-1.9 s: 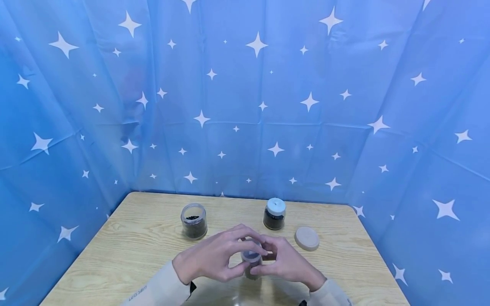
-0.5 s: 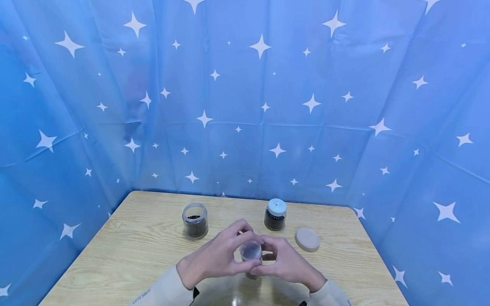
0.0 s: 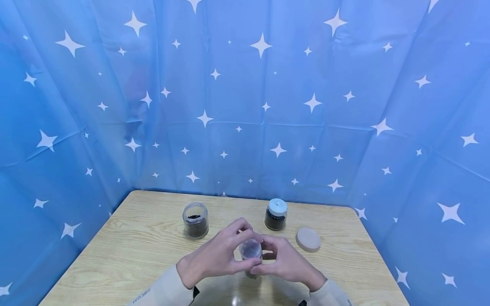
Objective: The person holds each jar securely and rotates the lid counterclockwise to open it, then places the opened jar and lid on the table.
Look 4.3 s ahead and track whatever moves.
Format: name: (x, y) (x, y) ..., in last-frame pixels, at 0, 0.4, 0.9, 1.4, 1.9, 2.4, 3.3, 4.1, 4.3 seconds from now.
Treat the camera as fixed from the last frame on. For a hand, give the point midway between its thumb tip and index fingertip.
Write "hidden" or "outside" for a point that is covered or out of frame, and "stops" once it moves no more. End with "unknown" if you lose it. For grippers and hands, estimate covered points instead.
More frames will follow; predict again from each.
slim clear jar with dark contents: (253, 265) (254, 264) (254, 263) (257, 262) (259, 260) (260, 256) (262, 250) (264, 249) (266, 248)
small clear lid: (250, 249) (252, 248) (251, 246) (251, 246) (249, 245) (245, 239) (234, 229) (228, 232) (227, 233)
left hand: (266, 252) (267, 252) (266, 250) (267, 250) (266, 247) (260, 241) (249, 229) (241, 232) (240, 234)
right hand: (254, 255) (256, 254) (256, 255) (258, 256) (261, 256) (262, 252) (264, 248) (267, 247) (270, 245)

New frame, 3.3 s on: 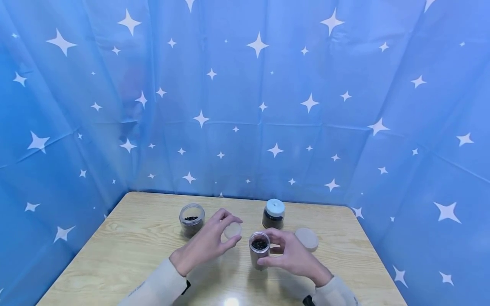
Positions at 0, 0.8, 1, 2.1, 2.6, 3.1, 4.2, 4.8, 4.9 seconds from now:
slim clear jar with dark contents: (260, 251) (262, 250) (264, 249) (272, 245) (276, 244) (280, 242) stops
small clear lid: (232, 230) (224, 233) (224, 234) stops
left hand: (247, 231) (239, 233) (237, 235) (236, 237) (237, 235) (239, 236) (244, 238) (247, 236) (248, 235)
right hand: (262, 249) (264, 248) (268, 246) (276, 242) (279, 241) (282, 241) (287, 240) stops

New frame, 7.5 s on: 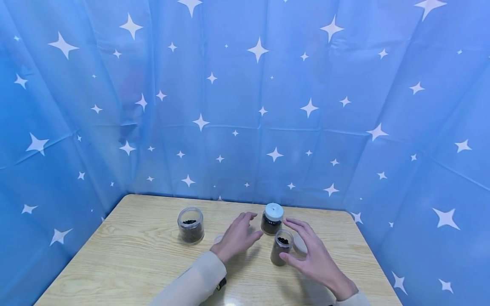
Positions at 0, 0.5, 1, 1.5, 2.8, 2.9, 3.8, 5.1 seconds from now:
light blue lid: (274, 211) (274, 211) (274, 211) (274, 211) (273, 211) (273, 212) (271, 214) (265, 215)
left hand: (265, 223) (267, 222) (270, 221) (272, 219) (278, 219) (278, 219) (279, 221) (272, 222)
right hand: (288, 238) (286, 239) (283, 239) (279, 240) (283, 231) (284, 230) (286, 221) (283, 220)

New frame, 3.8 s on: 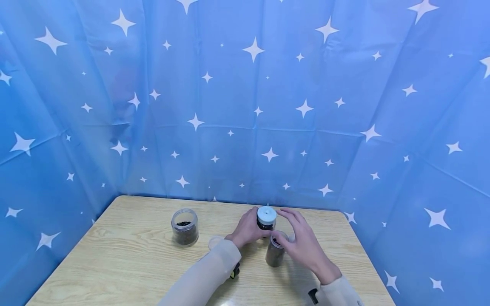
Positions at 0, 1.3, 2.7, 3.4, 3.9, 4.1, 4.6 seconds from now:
squat glass jar with dark contents: (266, 224) (259, 225) (238, 233) (240, 246) stops
light blue lid: (266, 214) (260, 215) (241, 223) (245, 239) (247, 242) stops
left hand: (274, 221) (268, 223) (249, 231) (252, 246) stops
right hand: (281, 221) (278, 220) (257, 224) (242, 232) (241, 241) stops

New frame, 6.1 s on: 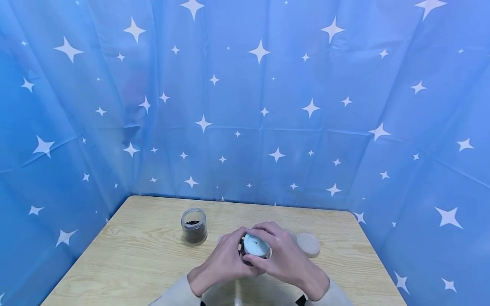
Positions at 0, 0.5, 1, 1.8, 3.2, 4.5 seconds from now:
left hand: (266, 254) (268, 255) (269, 260) (267, 265) (262, 256) (264, 257)
right hand: (251, 247) (251, 248) (251, 251) (251, 257) (247, 247) (251, 249)

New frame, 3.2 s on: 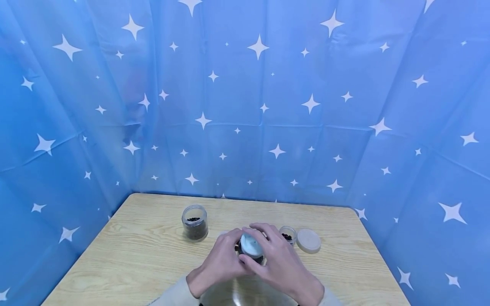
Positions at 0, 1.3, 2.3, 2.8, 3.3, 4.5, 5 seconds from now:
right hand: (247, 243) (251, 245) (252, 252) (250, 252) (250, 245) stops

